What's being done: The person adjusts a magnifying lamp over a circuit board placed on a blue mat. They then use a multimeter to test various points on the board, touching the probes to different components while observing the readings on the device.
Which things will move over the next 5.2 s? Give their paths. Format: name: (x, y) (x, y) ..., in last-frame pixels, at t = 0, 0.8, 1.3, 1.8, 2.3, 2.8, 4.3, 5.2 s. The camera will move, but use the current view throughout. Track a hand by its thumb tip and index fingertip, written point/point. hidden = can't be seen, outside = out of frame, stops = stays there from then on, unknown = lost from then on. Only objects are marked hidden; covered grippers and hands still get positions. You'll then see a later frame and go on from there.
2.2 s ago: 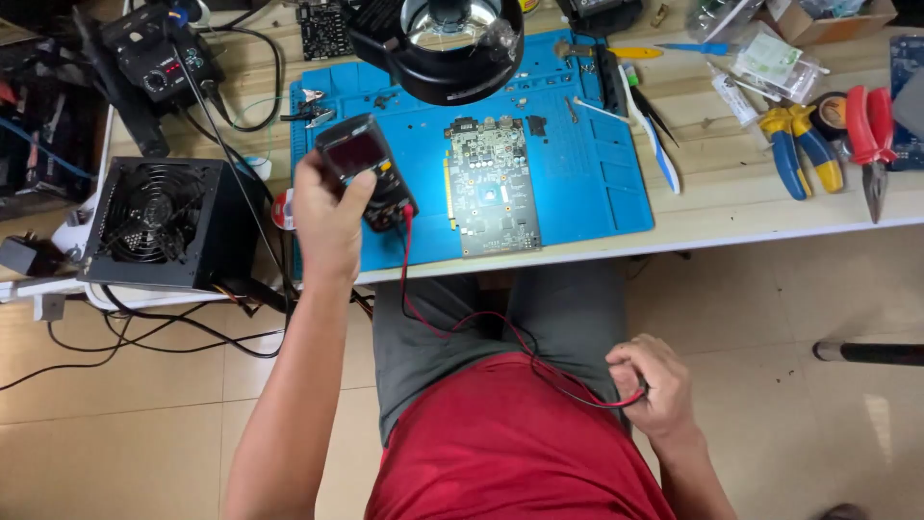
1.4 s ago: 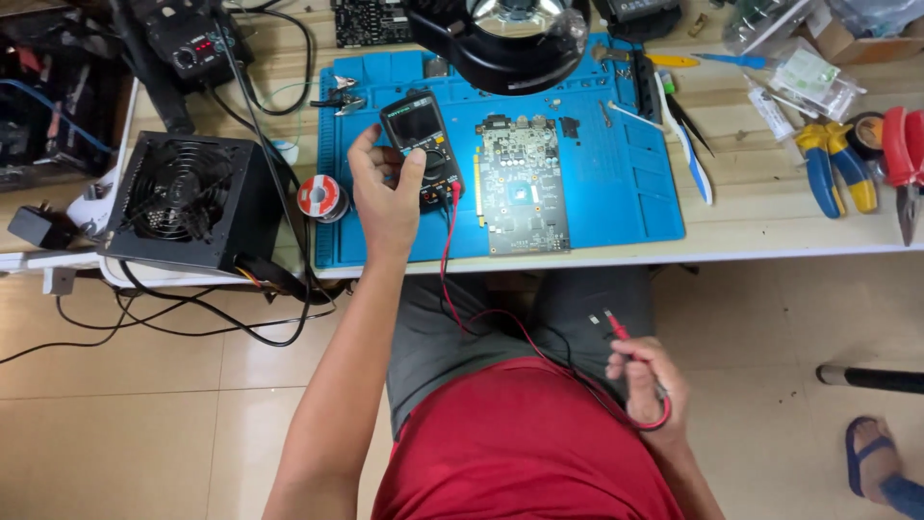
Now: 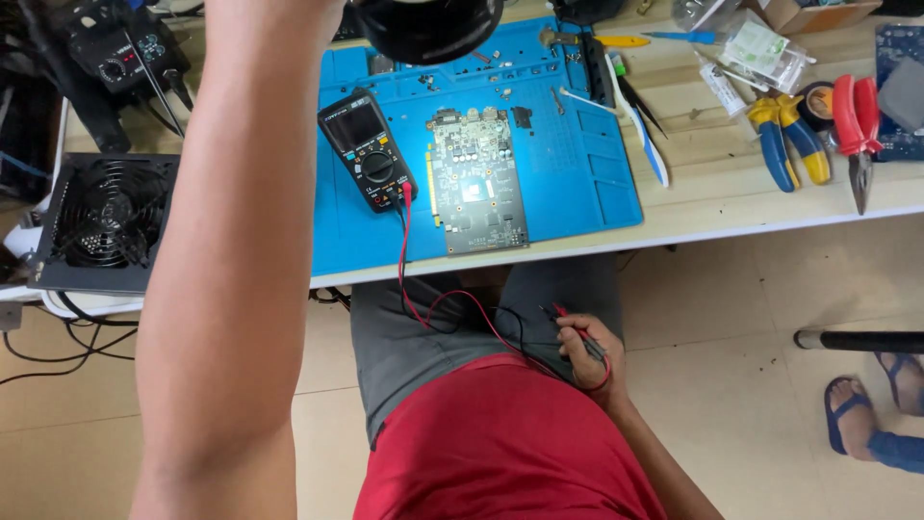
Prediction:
black magnifying ring lamp: (426, 12) (445, 14) (441, 20) (435, 28) stops
left hand: (352, 81)/(344, 74) (286, 167)/(261, 143) unknown

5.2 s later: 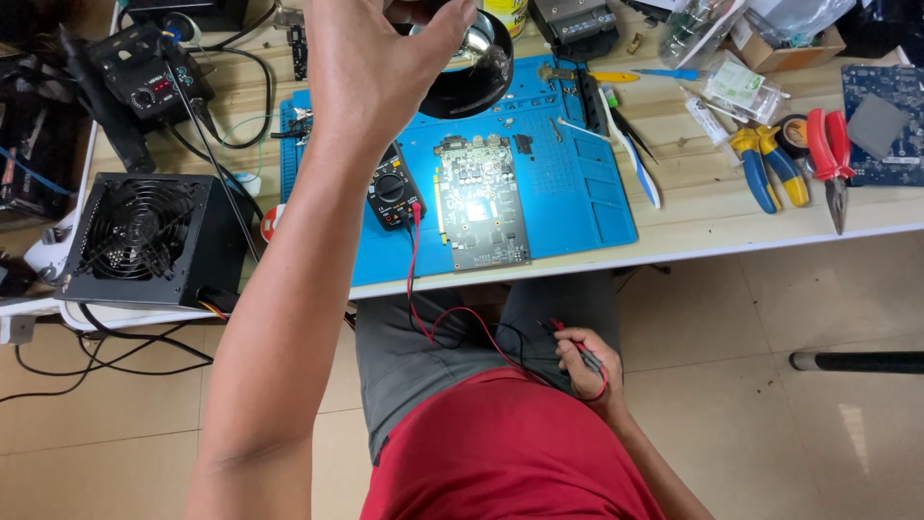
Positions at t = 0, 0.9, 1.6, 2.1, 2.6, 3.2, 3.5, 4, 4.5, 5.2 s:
left hand: (468, 9)/outside (409, 1)/outside (397, 81)/(440, 60) (402, 76)/(455, 61) (405, 78)/(453, 48) (395, 80)/(454, 49) (396, 84)/(455, 53) (459, 149)/(482, 153) (481, 177)/(493, 175) (451, 193)/(472, 221)

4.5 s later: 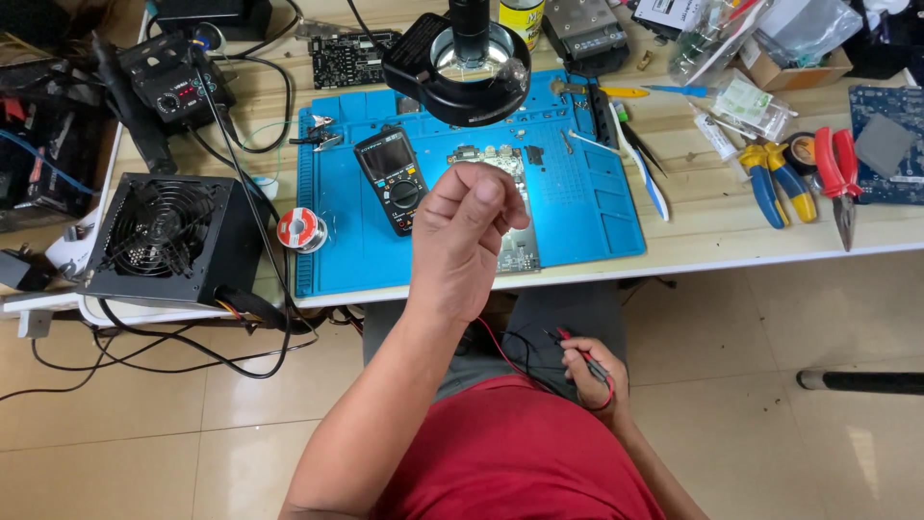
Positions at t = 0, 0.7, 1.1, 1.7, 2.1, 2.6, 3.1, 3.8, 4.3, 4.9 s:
left hand: (495, 186)/(506, 184) (465, 200)/(484, 228) (446, 180)/(444, 163) (479, 52)/(435, 7) (491, 42)/outside (481, 36)/outside (481, 31)/outside (480, 31)/outside (437, 38)/(404, 9) (408, 209)/(346, 165)

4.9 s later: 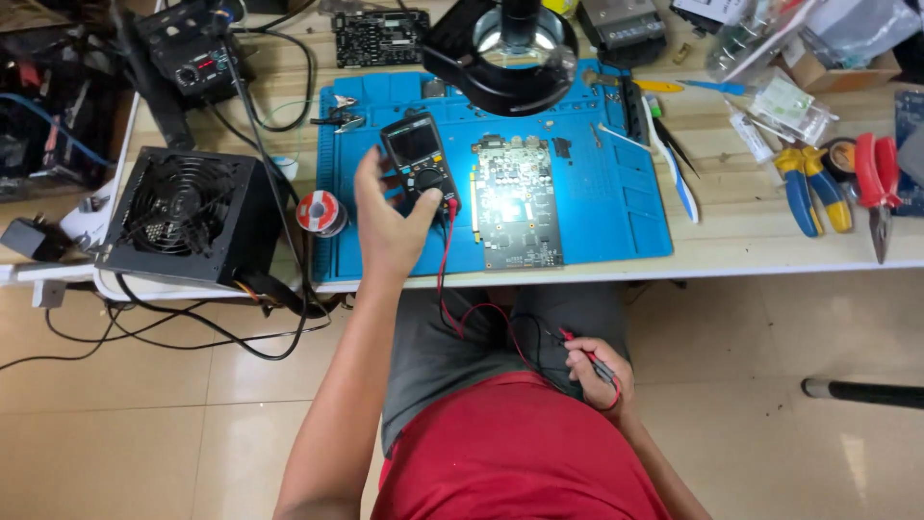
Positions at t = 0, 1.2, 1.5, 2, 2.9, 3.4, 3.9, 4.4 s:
left hand: (434, 197)/(373, 148) (447, 220)/(372, 141) (445, 223)/(375, 143) (448, 217)/(373, 145) (418, 202)/(380, 161) (415, 203)/(385, 167) (412, 201)/(403, 192) (425, 160)/(363, 123)

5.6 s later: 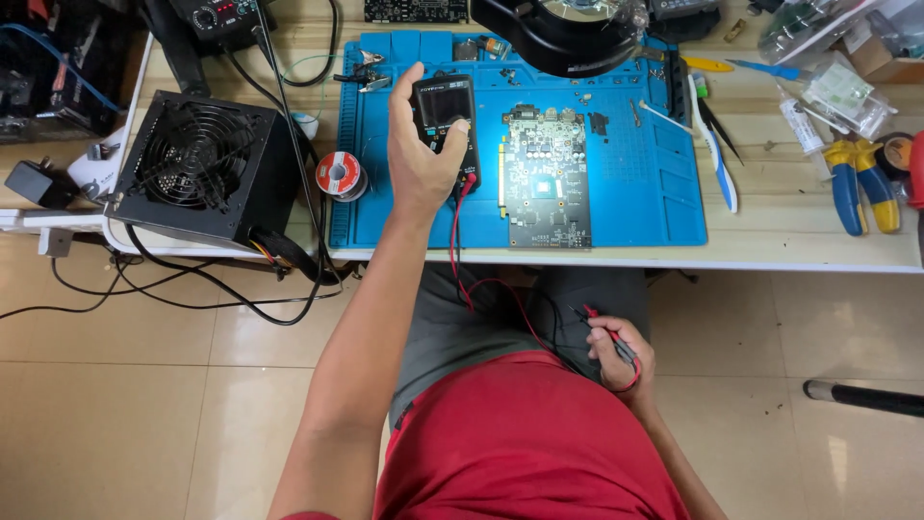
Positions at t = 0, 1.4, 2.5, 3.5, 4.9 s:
black digital multimeter: (448, 133) (437, 126) (430, 122) (422, 124) (447, 117)
red and black test probes: (612, 337) (615, 335) (459, 154) (448, 151) (631, 217)
left hand: (462, 123)/(419, 68) (422, 147)/(381, 109) (427, 164)/(409, 115) (436, 161)/(413, 118) (468, 135)/(461, 103)
right hand: (598, 330)/(590, 324) (607, 329)/(593, 325) (450, 154)/(457, 138) (443, 153)/(460, 140) (613, 213)/(615, 201)

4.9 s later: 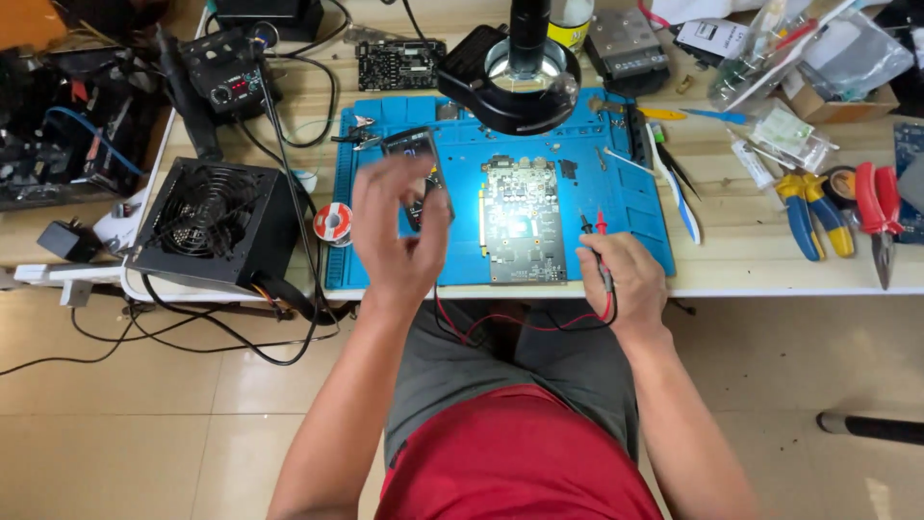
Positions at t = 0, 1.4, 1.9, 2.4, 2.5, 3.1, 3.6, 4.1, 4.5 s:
black digital multimeter: (419, 176) (419, 176) (423, 180) (421, 176) (419, 177) (396, 176) stops
red and black test probes: (599, 254) (604, 261) (606, 250) (560, 242) (557, 244) (554, 246) (553, 247) (554, 253) (562, 267)
left hand: (438, 190)/(429, 165) (547, 56)/(523, 3) (431, 180)/(372, 139) (458, 175)/(376, 124) (454, 175)/(380, 123) (431, 174)/(346, 129) (451, 205)/(386, 144) (520, 287)/(500, 229) (516, 285)/(504, 237)
right hand: (583, 251)/(584, 240) (589, 253)/(590, 247) (586, 245)/(578, 234) (516, 277)/(543, 240) (514, 286)/(540, 241) (520, 291)/(533, 244) (519, 288)/(532, 241) (529, 285)/(534, 251) (541, 273)/(545, 263)

